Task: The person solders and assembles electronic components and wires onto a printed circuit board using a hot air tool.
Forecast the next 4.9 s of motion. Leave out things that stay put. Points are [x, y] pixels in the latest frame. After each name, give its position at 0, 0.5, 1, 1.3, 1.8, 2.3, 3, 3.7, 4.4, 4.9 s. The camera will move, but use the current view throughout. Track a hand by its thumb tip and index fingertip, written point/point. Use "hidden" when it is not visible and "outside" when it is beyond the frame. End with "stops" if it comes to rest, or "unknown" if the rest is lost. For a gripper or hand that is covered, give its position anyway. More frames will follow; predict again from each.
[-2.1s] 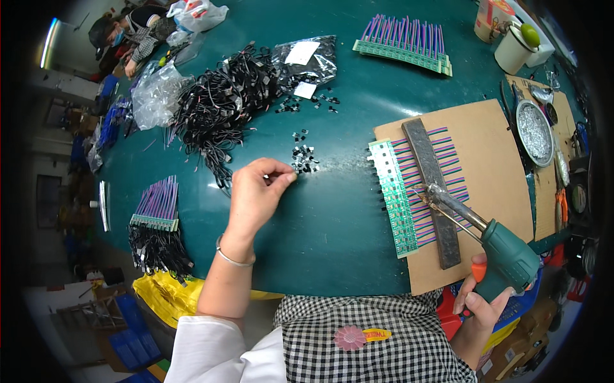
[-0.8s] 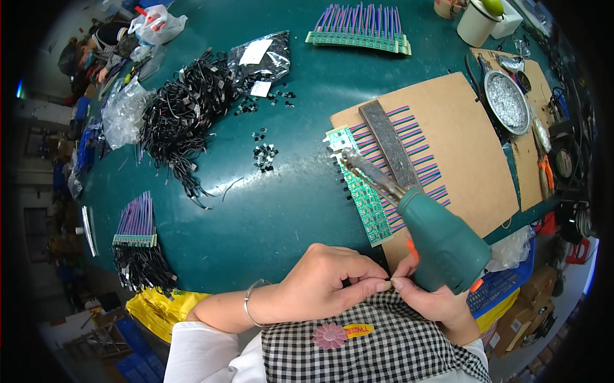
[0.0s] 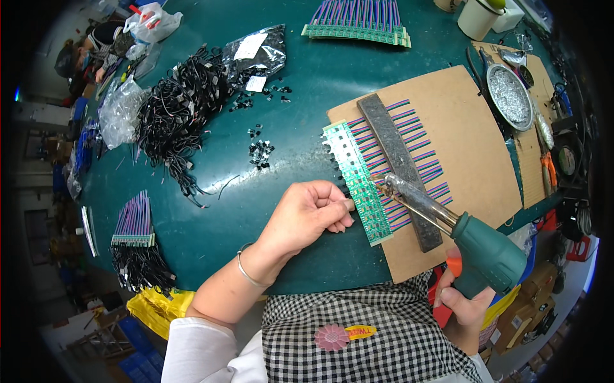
green soldering gun: [482, 249] [469, 256] [468, 258] [481, 249] [466, 250] [504, 241] [559, 178] [524, 202] [447, 192] [456, 209]
small black electronic component: hidden hidden hidden hidden hidden hidden hidden [269, 169] [396, 272] [404, 278]
left hand: [350, 203]/[347, 210] [349, 202]/[348, 209] [350, 202]/[349, 208] [350, 201]/[347, 208] [350, 202]/[348, 208] [352, 200]/[349, 207] [301, 196]/[303, 193] [264, 172]/[255, 167] [376, 285]/[386, 278] [396, 286]/[392, 270]
right hand: [444, 290]/[461, 244] [437, 294]/[447, 259] [436, 297]/[447, 270] [448, 294]/[463, 248] [436, 293]/[447, 256] [470, 283]/[481, 241] [530, 196]/[536, 178] [489, 247]/[501, 205] [405, 265]/[420, 210] [407, 268]/[434, 218]

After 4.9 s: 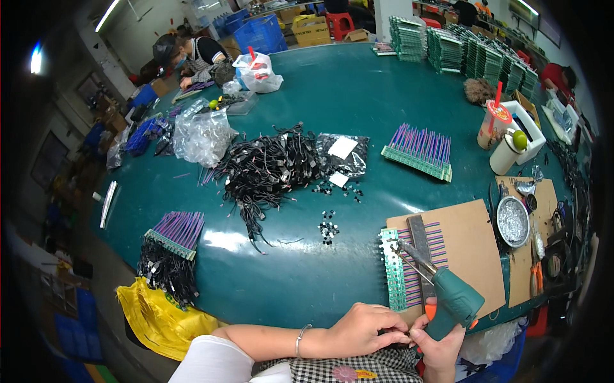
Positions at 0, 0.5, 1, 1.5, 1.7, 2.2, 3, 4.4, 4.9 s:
green soldering gun: [454, 294] [468, 307] [468, 333] [458, 336] [458, 337] [459, 335] [504, 313] [489, 301] [449, 289]
small black electronic component: [410, 336] [396, 312] [383, 290] [385, 290] [385, 290] [385, 289] [384, 290] hidden hidden
small black electronic component: hidden hidden hidden hidden hidden hidden hidden [331, 245] [387, 317]
left hand: [404, 339]/[403, 328] [378, 307]/[380, 310] [381, 289]/[380, 294] [381, 289]/[380, 295] [381, 288]/[381, 294] [381, 288]/[381, 293] [381, 287]/[381, 293] [328, 251]/[327, 246] [382, 321]/[383, 315]
right hand: [413, 331]/[437, 300] [426, 338]/[448, 307] [436, 360]/[451, 333] [427, 361]/[436, 343] [426, 362]/[436, 343] [426, 364]/[435, 343] [473, 342]/[482, 315] [456, 333]/[474, 303] [408, 332]/[430, 294]

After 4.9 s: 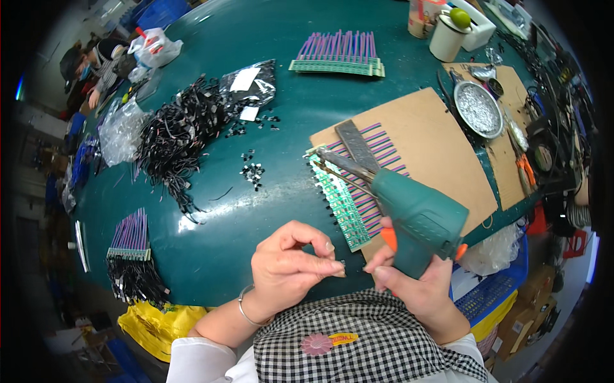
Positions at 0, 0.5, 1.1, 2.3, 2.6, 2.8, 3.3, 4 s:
green soldering gun: [415, 209] [439, 205] [531, 143] [463, 217] [406, 213] [402, 219] [405, 231] [463, 260]
small black electronic component: [342, 263] [391, 262] hidden hidden hidden hidden hidden hidden
small black electronic component: hidden hidden hidden hidden [357, 263] [360, 269] [366, 282] [342, 231]
left hand: [338, 269]/[334, 262] [365, 264]/[366, 250] [249, 178]/[246, 173] [295, 207]/[284, 192] [354, 267]/[353, 248] [363, 278]/[366, 261] [358, 287]/[360, 277] [339, 229]/[338, 237]
right hand: [378, 276]/[392, 220] [408, 250]/[412, 246] [502, 157]/[512, 151] [412, 263]/[431, 220] [370, 264]/[379, 248] [367, 269]/[376, 258] [372, 278]/[380, 262] [432, 303]/[446, 257]

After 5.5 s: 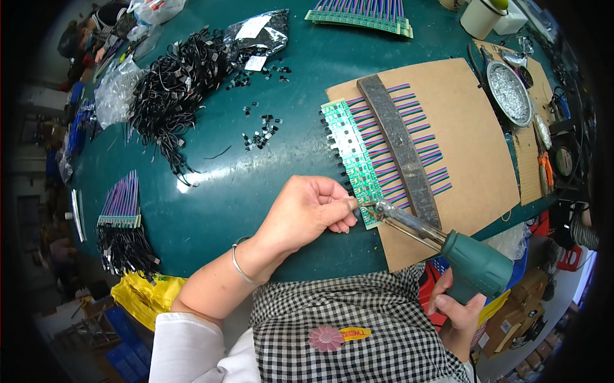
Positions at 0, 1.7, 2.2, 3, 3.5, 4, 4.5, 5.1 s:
green soldering gun: [472, 262] [541, 195] [445, 180] [437, 222] [488, 242] [484, 264] [476, 265] [481, 264]
small black electronic component: hidden [251, 143] [298, 185] [395, 271] [356, 209] [361, 212] stops
right hand: [438, 297]/[448, 268] [508, 237]/[513, 196] [407, 232]/[423, 205] [403, 266]/[430, 223] [445, 286]/[468, 236] [447, 302]/[463, 260] [439, 302]/[450, 275] [442, 302]/[450, 272]

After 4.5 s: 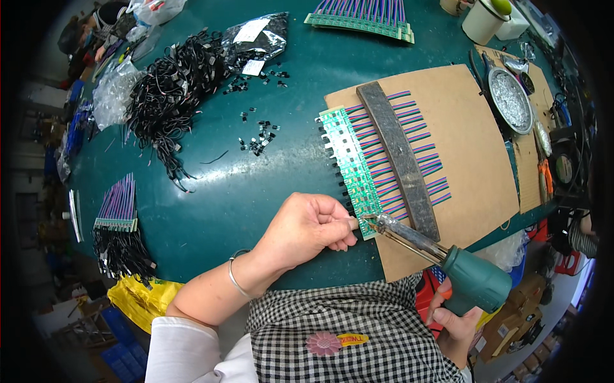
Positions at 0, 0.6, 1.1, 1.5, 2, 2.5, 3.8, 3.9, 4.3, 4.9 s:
green soldering gun: [473, 275] [479, 274] [488, 270] [520, 253] [560, 183] [539, 211] [429, 236] [431, 235] [491, 260] [471, 282]
small black electronic component: hidden hidden hidden hidden hidden [252, 147] [381, 287] [380, 287] [359, 230] [359, 228]
left hand: [353, 223]/[352, 231] [354, 221]/[350, 230] [355, 222]/[351, 229] [354, 221]/[350, 228] [343, 223]/[345, 220] [245, 152]/[241, 144] [371, 295]/[371, 285] [367, 291]/[368, 286] [353, 231]/[353, 235] [354, 229]/[352, 235]
right hand: [436, 311]/[447, 284] [439, 312]/[447, 281] [448, 310]/[458, 273] [478, 296]/[489, 251] [536, 192]/[539, 178] [505, 248]/[516, 210] [386, 285]/[403, 262] [386, 285]/[404, 257] [443, 301]/[463, 252] [434, 319]/[445, 285]

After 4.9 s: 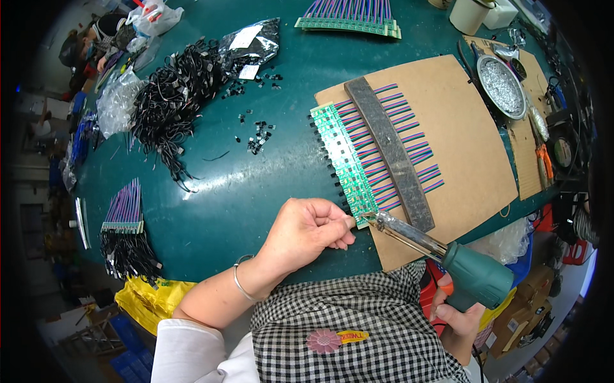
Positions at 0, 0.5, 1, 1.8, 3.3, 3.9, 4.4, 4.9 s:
green soldering gun: [472, 271] [471, 275] [471, 271] [551, 223] [508, 94] [420, 151] [435, 131] [455, 127]
small black electronic component: hidden hidden hidden hidden hidden [367, 199] [378, 193] [387, 204]
left hand: [350, 220]/[349, 227] [351, 219]/[350, 227] [350, 219]/[349, 226] [343, 217]/[343, 226] [189, 157]/[185, 155] [357, 201]/[361, 209] [366, 197]/[368, 189] [378, 202]/[381, 195]
right hand: [436, 310]/[446, 275] [437, 309]/[448, 281] [436, 307]/[448, 278] [517, 261]/[522, 215] [463, 172]/[484, 109] [377, 204]/[395, 156] [384, 196]/[411, 143] [390, 188]/[430, 136]

